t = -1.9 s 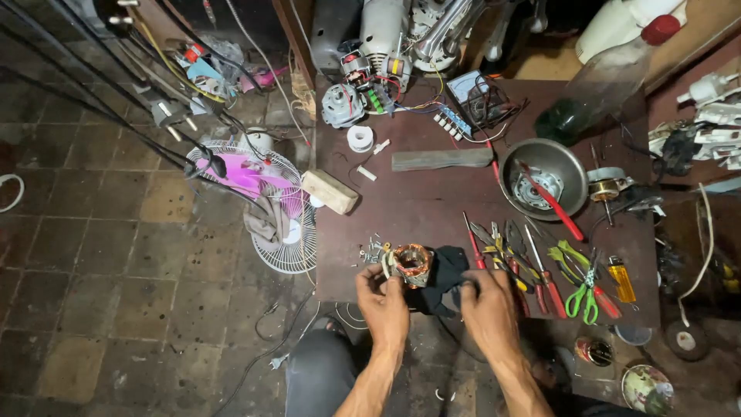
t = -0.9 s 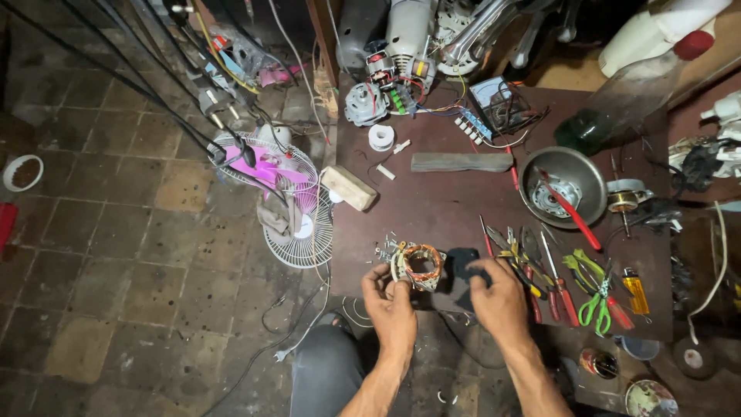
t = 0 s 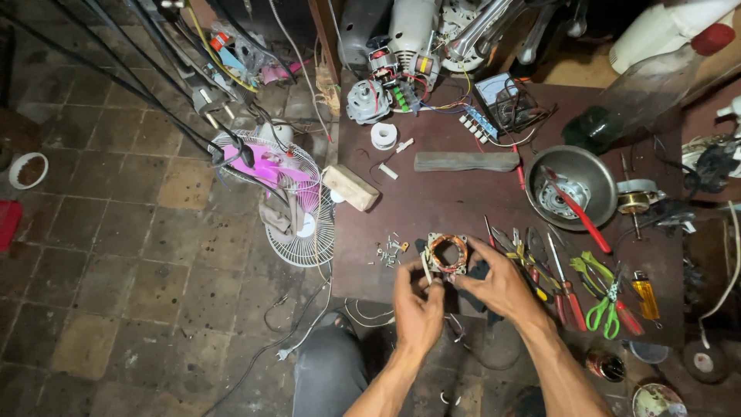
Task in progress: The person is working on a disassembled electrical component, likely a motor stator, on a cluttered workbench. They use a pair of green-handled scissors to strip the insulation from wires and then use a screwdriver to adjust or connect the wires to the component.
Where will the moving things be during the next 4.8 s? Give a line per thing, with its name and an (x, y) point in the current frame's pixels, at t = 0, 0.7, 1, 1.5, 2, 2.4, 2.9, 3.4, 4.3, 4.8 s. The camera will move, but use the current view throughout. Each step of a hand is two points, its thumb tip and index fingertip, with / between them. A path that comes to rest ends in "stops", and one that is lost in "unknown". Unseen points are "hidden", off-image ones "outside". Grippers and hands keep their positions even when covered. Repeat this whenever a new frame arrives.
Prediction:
copper-wound motor stator: (446, 255) (449, 250) (435, 244) (454, 246) stops
black cloth: (476, 290) (476, 290) (476, 290) (476, 290) (476, 290) (539, 280) (498, 144) (492, 159) stops
left hand: (435, 284)/(430, 267) (437, 277)/(433, 259) (422, 268)/(418, 252) (440, 272)/(433, 248) (442, 274)/(435, 248) (427, 291)/(417, 268) (390, 317)/(386, 303) (397, 314)/(389, 300) (408, 339)/(405, 323) outside
right hand: (455, 279)/(468, 235) (452, 276)/(465, 235) (441, 269)/(455, 231) (459, 271)/(481, 238) (452, 273)/(479, 239) (512, 274)/(530, 262) (499, 156)/(519, 125) (659, 266)/(678, 263) outside outside

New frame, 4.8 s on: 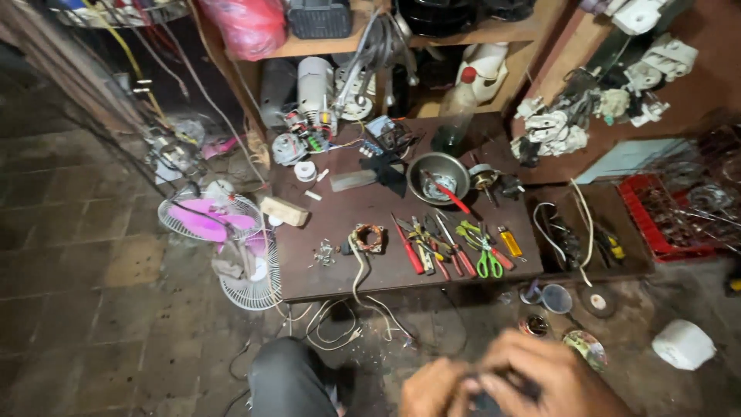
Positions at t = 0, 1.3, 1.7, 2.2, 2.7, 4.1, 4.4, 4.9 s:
green-handled scissors: (487, 256) (494, 264) (440, 305) (412, 317) (408, 325) (437, 233) (444, 230) (444, 230)
thin black insulating sleeve: (492, 380) (359, 274) (377, 273) (389, 282) (389, 290) (357, 266) (366, 263) (368, 253)
left hand: (472, 383)/(474, 374) (359, 280)/(359, 278) (375, 281)/(374, 277) (385, 289)/(387, 288) (384, 298)/(381, 291) (357, 265)/(363, 260) (365, 263)/(371, 260) (350, 262)/(352, 262)
right hand: (481, 379)/(486, 380) (490, 275)/(500, 269) (445, 327)/(444, 309) (420, 327)/(411, 311) (415, 337)/(407, 318) (445, 246)/(441, 227) (369, 263)/(364, 258) (370, 259)/(372, 254)

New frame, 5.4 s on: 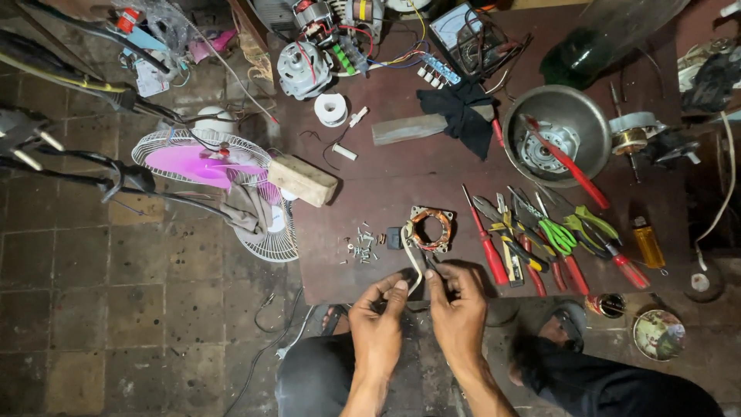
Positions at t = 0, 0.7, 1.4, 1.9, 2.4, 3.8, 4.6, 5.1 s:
left hand: (404, 284)/(405, 276) (402, 242)/(400, 235) (408, 241)/(401, 229) stops

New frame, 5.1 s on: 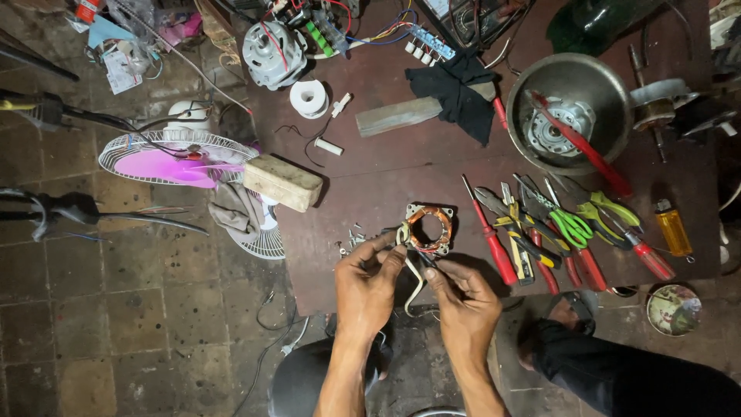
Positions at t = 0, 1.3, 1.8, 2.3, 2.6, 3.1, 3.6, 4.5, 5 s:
thin black insulating sleeve: (424, 261) hidden (438, 356) (429, 264) (425, 259) (424, 261) (422, 262) (422, 260) (402, 295)
left hand: (403, 249)/(401, 234) (352, 256)/(374, 264) (420, 364)/(401, 289) (392, 249)/(397, 226) (399, 249)/(400, 224) (402, 248)/(401, 221) (402, 247)/(400, 223) (402, 248)/(399, 222) (383, 302)/(394, 296)
right hand: (428, 273)/(438, 265) (445, 304)/(452, 287) (420, 352)/(413, 342) (429, 276)/(431, 266) (428, 274)/(432, 265) (427, 274)/(430, 264) (425, 277)/(428, 266) (426, 271)/(431, 261) (487, 284)/(486, 273)

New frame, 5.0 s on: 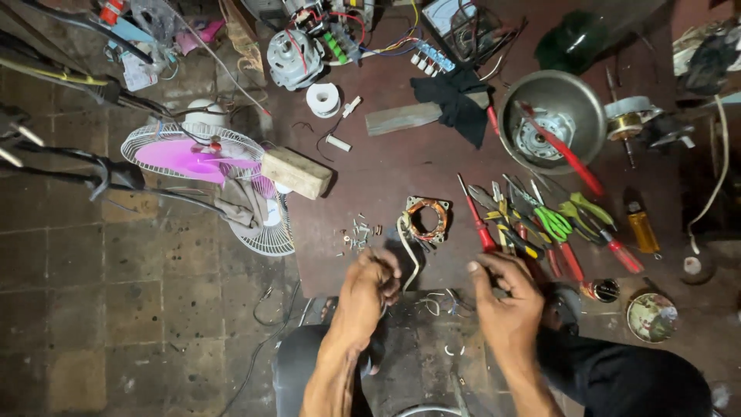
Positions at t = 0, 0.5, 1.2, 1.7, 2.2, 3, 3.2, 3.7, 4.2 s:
green-handled scissors: (546, 217) (546, 217) (548, 224) (535, 266) (459, 333) (448, 331) (448, 346) (457, 345) (540, 223)
thin black insulating sleeve: (401, 276) (380, 310) (399, 272) (402, 273) (417, 276) (424, 287) (415, 311) (413, 294) (412, 280)
left hand: (385, 278)/(394, 273) (379, 285)/(383, 287) (393, 289)/(397, 274) (396, 281)/(402, 276) (406, 283)/(410, 278) (412, 297)/(407, 283) (412, 322)/(429, 298) (418, 330)/(437, 297) (416, 292)/(406, 277)
right hand: (477, 266)/(477, 257) (556, 245)/(555, 227) (562, 243)/(566, 212) (532, 301)/(536, 270) (468, 361)/(455, 328) (458, 358)/(446, 326) (464, 380)/(447, 350) (467, 374)/(451, 353) (561, 244)/(551, 227)

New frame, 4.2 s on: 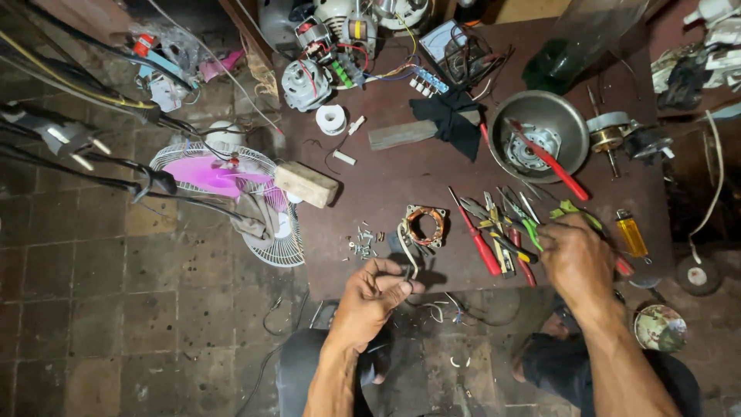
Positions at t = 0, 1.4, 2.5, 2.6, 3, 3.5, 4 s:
green-handled scissors: (529, 226) (516, 218) stops
thin black insulating sleeve: (408, 276) (416, 274) (434, 250) stops
left hand: (412, 286)/(402, 273) (420, 287)/(414, 279) (413, 267)/(400, 254) (414, 267)/(398, 247) (418, 267)/(391, 230) (421, 266)/(393, 232) (420, 264)/(397, 235)
right hand: (549, 245)/(540, 229) (535, 252)/(528, 230) (447, 260)/(444, 256) (446, 259)/(443, 255) (445, 260)/(443, 255) (438, 252)/(436, 249) (441, 252)/(437, 248)

